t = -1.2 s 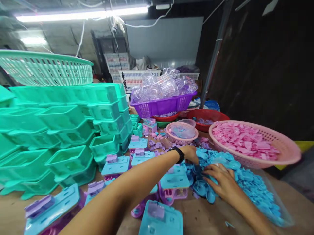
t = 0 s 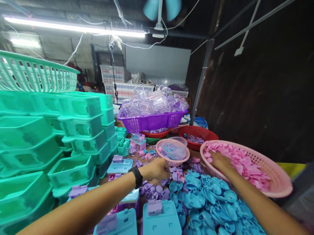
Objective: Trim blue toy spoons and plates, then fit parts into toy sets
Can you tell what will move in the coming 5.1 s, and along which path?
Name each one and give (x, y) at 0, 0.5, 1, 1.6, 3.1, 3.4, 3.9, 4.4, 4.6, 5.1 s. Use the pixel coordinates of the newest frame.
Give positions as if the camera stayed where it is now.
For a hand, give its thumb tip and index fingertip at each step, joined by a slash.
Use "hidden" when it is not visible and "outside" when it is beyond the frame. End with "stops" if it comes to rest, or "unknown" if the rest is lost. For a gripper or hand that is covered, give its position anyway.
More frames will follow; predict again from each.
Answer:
handful of pink toy parts: hidden (212, 152) (217, 149) hidden (133, 151) (135, 153) (131, 156) (102, 175) (100, 173) (103, 176)
left hand: (166, 176)/(167, 182) (167, 178)/(169, 182) (164, 174)/(165, 179) (160, 177)/(160, 170) (116, 168)/(126, 166) (116, 168)/(126, 168) (127, 163)/(127, 162) (91, 187)/(91, 181) (89, 190)/(90, 185) (73, 211)/(96, 197)

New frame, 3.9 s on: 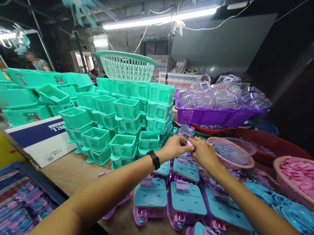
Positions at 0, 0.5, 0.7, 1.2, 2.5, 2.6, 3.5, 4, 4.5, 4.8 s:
handful of pink toy parts: (189, 144) (179, 151) (177, 149) (170, 151) (169, 163) (164, 167) (127, 163) (136, 155) (149, 168) (159, 179)
small pink toy sign piece: hidden hidden hidden hidden (163, 162) (158, 168) (118, 169) (118, 171) stops
left hand: (192, 148)/(190, 148) (170, 156)/(170, 153) (169, 157)/(168, 155) (155, 166)/(166, 164) (164, 165)/(165, 165) (155, 169)/(157, 169) (106, 190)/(124, 173) (118, 181)/(126, 175) (165, 171)/(166, 167) (153, 178)/(155, 179)
right hand: (190, 147)/(187, 147) (171, 159)/(176, 158) (167, 153)/(173, 155) (168, 158)/(171, 158) (158, 168)/(165, 172) (151, 178)/(154, 171) (119, 168)/(121, 170) (126, 157)/(126, 162) unknown

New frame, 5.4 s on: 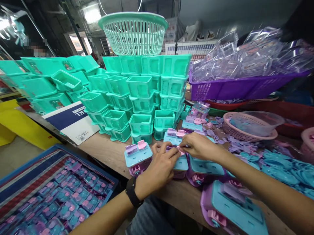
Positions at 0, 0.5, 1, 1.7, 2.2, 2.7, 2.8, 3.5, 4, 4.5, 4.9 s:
handful of pink toy parts: (184, 148) (183, 134) (210, 143) (214, 135) (211, 138) hidden hidden hidden hidden hidden hidden
handful of pink toy parts: hidden hidden hidden hidden hidden hidden hidden outside outside (301, 138) (289, 128)
left hand: (169, 166)/(182, 153) (179, 160)/(186, 156) (217, 150)/(220, 144) (203, 135)/(212, 134) (198, 143)/(207, 146) (194, 138)/(205, 143) (196, 137)/(205, 142) (212, 142)/(214, 146) (211, 143)/(214, 147) (278, 152)/(265, 145) (248, 130)/(244, 121)
right hand: (180, 148)/(181, 154) (183, 133)/(181, 141) (216, 120)/(198, 125) (213, 133)/(210, 136) (211, 137)/(209, 140) (303, 130)/(294, 129) outside outside outside (295, 128)/(284, 133) (272, 126)/(267, 129)

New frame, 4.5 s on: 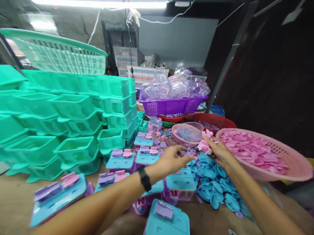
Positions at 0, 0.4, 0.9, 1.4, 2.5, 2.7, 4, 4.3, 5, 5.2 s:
handful of pink toy parts: (206, 142) (199, 135) (193, 147) (176, 151) (163, 156) (162, 161) hidden (169, 168) (187, 170) (192, 163)
left hand: (191, 157)/(188, 152) (180, 140)/(178, 133) (188, 146)/(192, 143) (164, 146)/(167, 149) (151, 158)/(150, 159) (139, 175)/(151, 170) unknown
right hand: (200, 135)/(200, 139) (189, 135)/(191, 137) (183, 150)/(184, 153) (170, 149)/(168, 151) (152, 158)/(159, 164) (156, 164)/(160, 167) unknown

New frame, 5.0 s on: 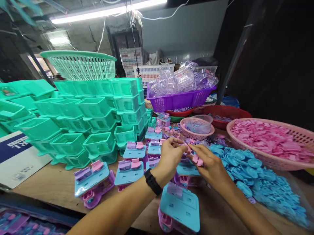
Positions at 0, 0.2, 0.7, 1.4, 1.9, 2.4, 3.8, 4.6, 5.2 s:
handful of pink toy parts: (196, 158) (201, 152) (204, 155) (203, 158) (202, 172) (193, 193) hidden hidden hidden
handful of blue toy plates: hidden hidden hidden hidden hidden hidden (201, 162) (167, 142) (144, 137)
left hand: (192, 146)/(185, 144) (188, 145)/(187, 143) (184, 164)/(195, 165) (182, 167)/(195, 168) (197, 168)/(199, 175) (175, 202)/(192, 199) (194, 160)/(205, 163) (169, 135)/(168, 130) (143, 130)/(144, 130)
right hand: (196, 161)/(182, 145) (195, 151)/(191, 148) (193, 157)/(195, 163) (193, 157)/(194, 158) (196, 183)/(194, 160) (189, 192)/(190, 199) (209, 159)/(210, 158) (169, 138)/(169, 140) (149, 126)/(150, 126)

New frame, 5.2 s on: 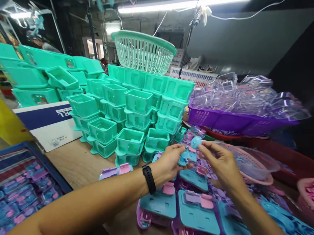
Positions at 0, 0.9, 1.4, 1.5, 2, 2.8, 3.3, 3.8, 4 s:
handful of blue toy plates: (185, 157) (153, 153) (148, 158) (144, 156) (143, 160) hidden hidden (142, 155) (129, 167)
small blue toy plate: (196, 142) (183, 150) (181, 148) hidden hidden hidden hidden hidden hidden
left hand: (185, 147)/(188, 147) (156, 144)/(158, 142) (150, 147)/(152, 145) (146, 148)/(150, 145) (146, 153)/(150, 153) (148, 173)/(153, 174) (146, 171)/(148, 177) (144, 148)/(149, 156) (131, 152)/(136, 154)
right hand: (198, 146)/(194, 145) (186, 152)/(187, 158) (184, 148)/(181, 153) (175, 145)/(171, 145) (153, 160)/(154, 159) (162, 171)/(158, 172) (162, 171)/(157, 173) (159, 163)/(155, 158) (137, 178)/(133, 175)

